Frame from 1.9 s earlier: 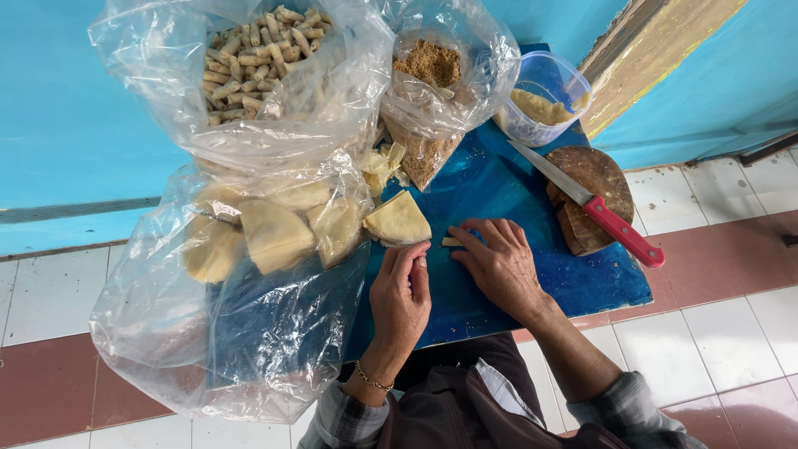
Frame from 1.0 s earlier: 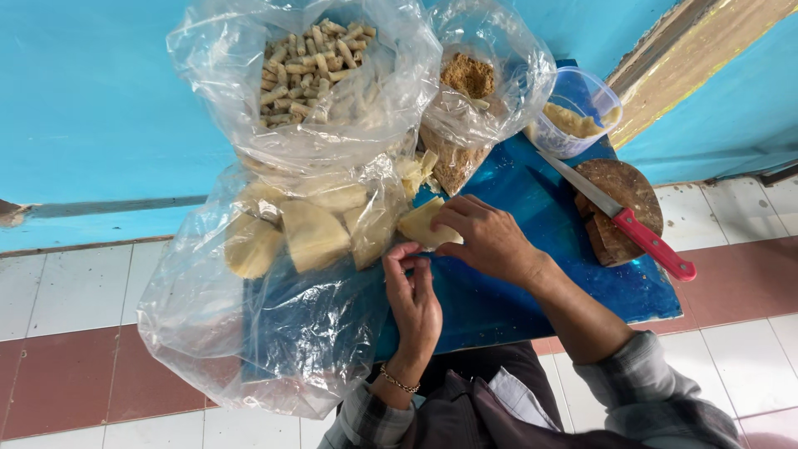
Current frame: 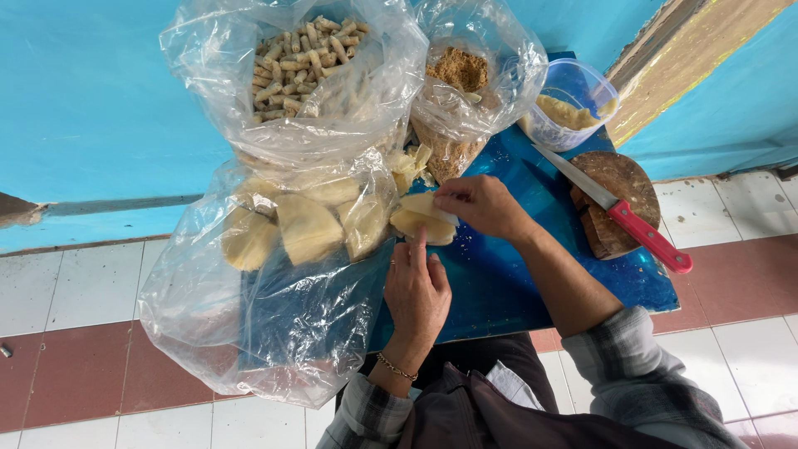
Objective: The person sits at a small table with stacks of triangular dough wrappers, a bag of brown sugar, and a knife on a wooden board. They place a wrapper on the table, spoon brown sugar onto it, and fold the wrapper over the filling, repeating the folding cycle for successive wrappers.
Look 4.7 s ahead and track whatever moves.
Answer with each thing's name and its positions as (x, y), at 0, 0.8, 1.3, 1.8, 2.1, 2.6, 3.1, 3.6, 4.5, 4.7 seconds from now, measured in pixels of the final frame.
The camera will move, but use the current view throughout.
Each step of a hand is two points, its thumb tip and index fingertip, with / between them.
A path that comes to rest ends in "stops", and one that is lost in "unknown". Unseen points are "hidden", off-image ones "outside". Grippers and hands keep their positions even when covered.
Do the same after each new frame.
triangular dough wrapper: (426, 207) (500, 273) (498, 280) stops
left hand: (433, 257)/(421, 224) (474, 278)/(480, 260) (480, 305)/(482, 299) (477, 308)/(482, 294) (476, 309)/(480, 294) (477, 307)/(479, 294) (478, 307)/(482, 295) (476, 307)/(479, 296) (476, 309)/(480, 296) (483, 314)/(490, 299)
right hand: (441, 202)/(437, 197) (520, 311)/(504, 286) (528, 280)/(514, 267) (543, 142)/(556, 121) (543, 141)/(546, 119) (545, 129)/(557, 101) (563, 197)/(554, 176) (540, 128)/(544, 111) (519, 277)/(488, 263) (526, 284)/(492, 260)

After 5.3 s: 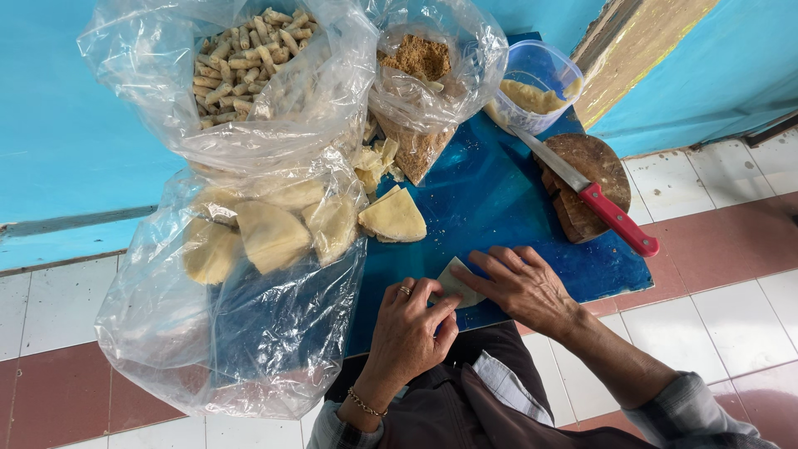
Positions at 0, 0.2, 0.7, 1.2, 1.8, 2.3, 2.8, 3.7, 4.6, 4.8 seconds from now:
triangular dough wrapper: (460, 283) (460, 283) (460, 281) (446, 271) (447, 277) (450, 280) (457, 282) (473, 290) (470, 285) (470, 283)
small white plastic spoon: (435, 86) (435, 86) (435, 86) hidden hidden (425, 58) (438, 68) (479, 280) stops
left hand: (451, 316)/(456, 300) (451, 315)/(456, 300) (449, 314)/(454, 298) (436, 304)/(439, 290) (435, 307)/(438, 291) (437, 309)/(441, 297) (442, 311)/(446, 298) (466, 307)/(458, 259) (469, 297)/(460, 264) (464, 297)/(458, 265)
right hand: (494, 280)/(459, 264) (501, 273)/(466, 261) (516, 167)/(501, 153) (433, 60)/(427, 61) (420, 47)/(415, 41) (443, 57)/(439, 46) (467, 68)/(461, 59) (525, 293)/(518, 286) (526, 301)/(517, 296) (529, 297)/(521, 292)

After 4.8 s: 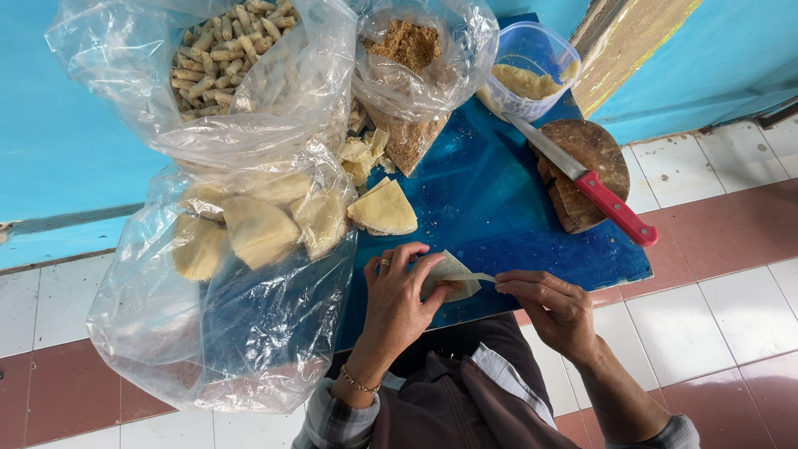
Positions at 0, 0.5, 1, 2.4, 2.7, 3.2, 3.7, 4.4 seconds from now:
triangular dough wrapper: (453, 278) (443, 276) (433, 276) (444, 274) (442, 272) (451, 266) stops
small white plastic spoon: (466, 277) (477, 144) (431, 62) stops
left hand: (448, 291)/(440, 260) (424, 295)/(421, 276) (410, 288)/(400, 285) (424, 291)/(417, 287) (428, 284)/(421, 277) (453, 292)/(449, 279) (443, 294)/(445, 280) (446, 281)/(444, 275)
right hand: (514, 291)/(505, 286) (524, 157)/(516, 148) (447, 222)/(454, 216) (463, 287)/(469, 267) (457, 287)/(464, 267) (465, 295)/(465, 273) (465, 290)/(460, 273) (459, 281)/(458, 273)

